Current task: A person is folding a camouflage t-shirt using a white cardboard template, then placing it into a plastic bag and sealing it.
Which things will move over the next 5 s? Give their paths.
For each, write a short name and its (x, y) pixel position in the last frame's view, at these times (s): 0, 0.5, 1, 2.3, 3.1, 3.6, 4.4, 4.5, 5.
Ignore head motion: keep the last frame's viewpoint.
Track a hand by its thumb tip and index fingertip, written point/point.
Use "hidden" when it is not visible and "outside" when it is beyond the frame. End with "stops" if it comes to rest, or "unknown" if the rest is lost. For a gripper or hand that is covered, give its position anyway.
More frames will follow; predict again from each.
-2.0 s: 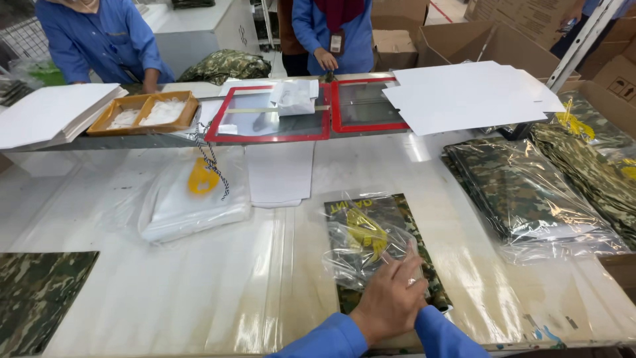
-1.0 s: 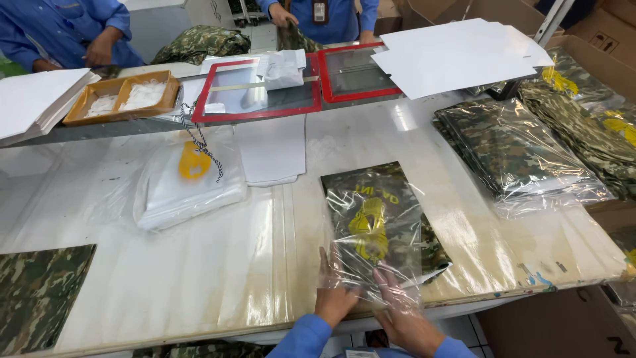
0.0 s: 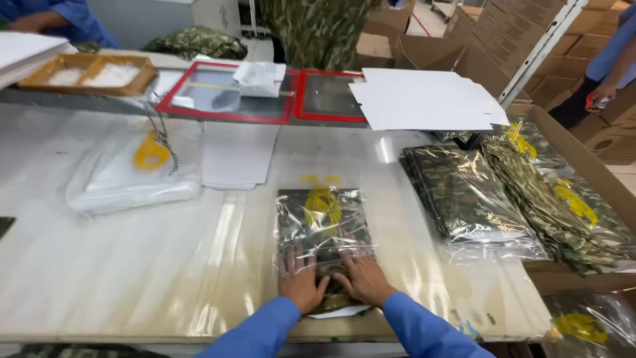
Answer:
clear plastic bag with yellow emblem: (322, 219) (337, 226) (358, 170) (298, 184) (285, 177) (296, 177) (323, 195) (333, 211) (344, 264)
folded camouflage t-shirt: (326, 249) (326, 249) (326, 249) (339, 246) (338, 265) (329, 268) (336, 262) stops
camouflage t-shirt: hidden outside outside outside outside outside (283, 236) (273, 248) (166, 353)
left hand: (331, 284)/(317, 258) (348, 299)/(326, 263) (342, 216)/(333, 181) (336, 257)/(334, 246) (333, 194)/(333, 194) (350, 205)/(348, 205) (284, 260)/(284, 261) (293, 280)/(293, 281) outside
right hand: (335, 283)/(337, 250) (361, 294)/(363, 257) (346, 210)/(355, 185) (334, 231)/(328, 210) (355, 211)/(352, 203) (348, 218)/(350, 217) (377, 255)/(376, 253) (391, 274)/(390, 272) (412, 344)/(416, 347)

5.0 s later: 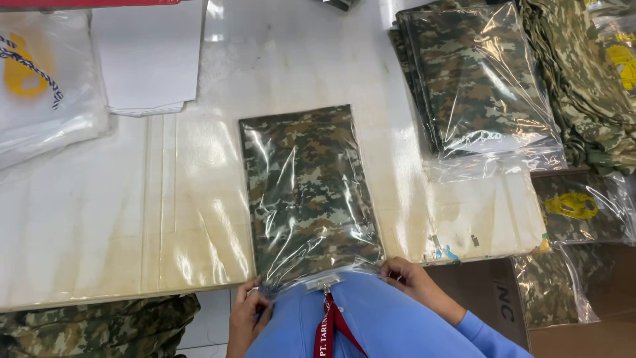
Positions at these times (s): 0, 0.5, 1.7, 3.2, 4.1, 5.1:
clear plastic bag with yellow emblem: (310, 199) (316, 179) (347, 178) hidden hidden hidden
folded camouflage t-shirt: (310, 197) (317, 172) (343, 170) hidden hidden hidden
camouflage t-shirt: (99, 333) (99, 333) (99, 333) (99, 333) outside outside
left hand: (271, 309)/(269, 314) (280, 288)/(279, 283) (311, 285)/(306, 231) (224, 284)/(208, 269) outside outside
right hand: (384, 282)/(387, 287) (414, 246)/(411, 250) (413, 215)/(406, 201) (397, 153)/(385, 154) outside outside

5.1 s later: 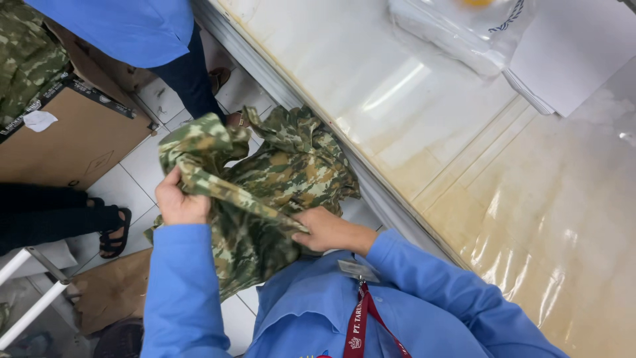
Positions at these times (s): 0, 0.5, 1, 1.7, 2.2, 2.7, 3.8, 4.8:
camouflage t-shirt: (238, 204) (214, 214) (340, 185) (546, 160) (511, 284) (599, 259) (563, 237) (549, 237)
left hand: (186, 162)/(192, 158) (116, 218)/(111, 206) (312, 89)/(312, 76) outside unknown
right hand: (293, 237)/(294, 226) (349, 232)/(339, 235) (514, 312)/(508, 309) (515, 259)/(518, 255) (625, 352)/(619, 345) outside (630, 328)/outside (604, 349)/outside

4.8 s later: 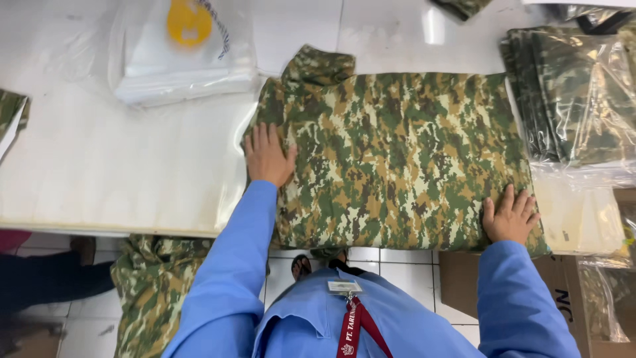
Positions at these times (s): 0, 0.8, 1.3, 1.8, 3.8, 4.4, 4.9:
camouflage t-shirt: (393, 159) (378, 153) (411, 128) stops
right hand: (489, 203)/(513, 190) (500, 197)/(512, 192) (533, 42)/(539, 25) outside outside (535, 78)/(548, 46) (531, 61)/(564, 29)

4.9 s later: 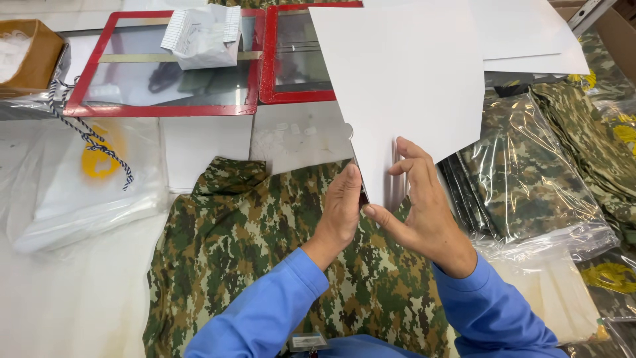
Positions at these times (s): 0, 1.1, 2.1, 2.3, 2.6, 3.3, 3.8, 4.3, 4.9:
camouflage t-shirt: (288, 254) (288, 254) (288, 254) outside (246, 319) (296, 284) (284, 286) (325, 260) (301, 252)
white cardboard template: (402, 94) (415, 130) (336, 243) (335, 255) (280, 272) (266, 267) (263, 272) (249, 287) (242, 297)
left hand: (352, 169)/(384, 165) (335, 86)/(335, 85) outside/(260, 351) outside outside outside outside (193, 303)/(179, 284) (204, 284)/(180, 270)
right hand: (366, 213)/(393, 177) (526, 229)/(505, 229) (392, 315)/(403, 290) (388, 320)/(391, 298) (336, 303)/(337, 286) (312, 288)/(309, 269) (306, 289)/(309, 273) (303, 286)/(308, 270) (234, 186)/(240, 168)

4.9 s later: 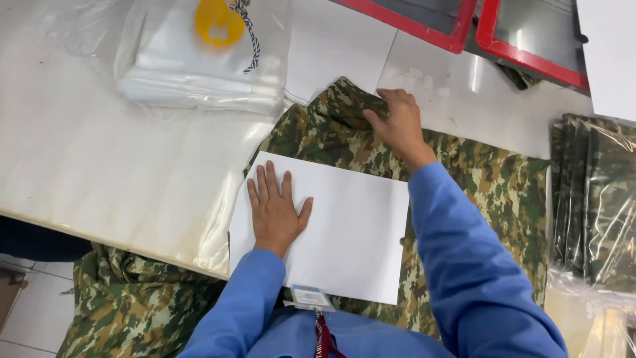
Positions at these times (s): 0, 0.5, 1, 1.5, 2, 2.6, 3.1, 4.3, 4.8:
camouflage t-shirt: (417, 214) (422, 233) (446, 248) (430, 240) (428, 236) (414, 246) (408, 262) (397, 251) (446, 248)
white cardboard template: (323, 227) (320, 229) (310, 266) stops
left hand: (312, 204)/(287, 181) (301, 206)/(286, 180) (291, 205)/(302, 210) (281, 221)/(300, 210) (283, 219)/(298, 215) (281, 206)/(289, 209) (278, 211)/(281, 212) (264, 322)/(261, 315) (251, 270)/(266, 251)
right hand: (369, 118)/(382, 100) (345, 192)/(351, 188) (369, 256)/(359, 236) (544, 190)/(536, 171) (552, 245)/(558, 238) (478, 224)/(503, 210) (340, 280)/(332, 274) outside (572, 321)/(561, 320)

